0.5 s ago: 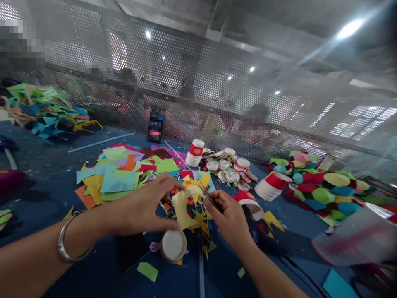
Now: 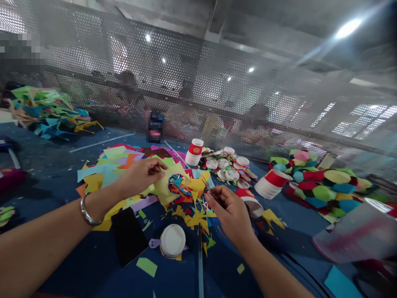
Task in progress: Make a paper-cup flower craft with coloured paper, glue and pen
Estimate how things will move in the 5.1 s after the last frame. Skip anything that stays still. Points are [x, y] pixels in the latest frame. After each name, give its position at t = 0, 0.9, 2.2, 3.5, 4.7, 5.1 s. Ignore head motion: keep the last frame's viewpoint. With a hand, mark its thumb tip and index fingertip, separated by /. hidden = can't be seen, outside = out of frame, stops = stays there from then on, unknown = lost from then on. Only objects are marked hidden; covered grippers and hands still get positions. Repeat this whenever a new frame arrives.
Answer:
paper cup base with yellow paper circle: [173, 241] [173, 241] [180, 206] [177, 213] [166, 238] [165, 240]
pale yellow paper offcut: [165, 185] [145, 183] stops
scissors: [214, 198] [213, 204] hidden hidden [216, 222] [216, 222]
left hand: [166, 175]/[167, 172] [173, 270]/[180, 231] [173, 217]/[186, 200] [168, 217]/[182, 207] [153, 234]/[180, 231] [166, 205]/[177, 200]
right hand: [206, 194]/[209, 199] [208, 205]/[213, 204] [190, 218]/[194, 225] [193, 218]/[195, 228] [262, 241]/[260, 236] [268, 240]/[260, 221]

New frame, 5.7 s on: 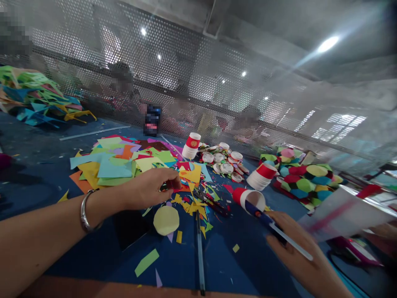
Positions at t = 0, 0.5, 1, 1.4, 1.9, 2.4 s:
dark blue glue gun: [268, 222] [264, 218] [256, 219] [265, 222] [257, 222] [246, 222]
cut red and white paper cup: [249, 200] [245, 196] [243, 196] [246, 194] [231, 186] [215, 180]
left hand: [172, 192]/[177, 190] [174, 196]/[181, 194] [230, 213]/[247, 188] [233, 198]/[253, 190] [230, 175]/[245, 179] [180, 174]/[185, 171]
right hand: [270, 232]/[264, 214] [262, 225]/[256, 211] [258, 228]/[251, 210] [265, 232]/[258, 214] unknown

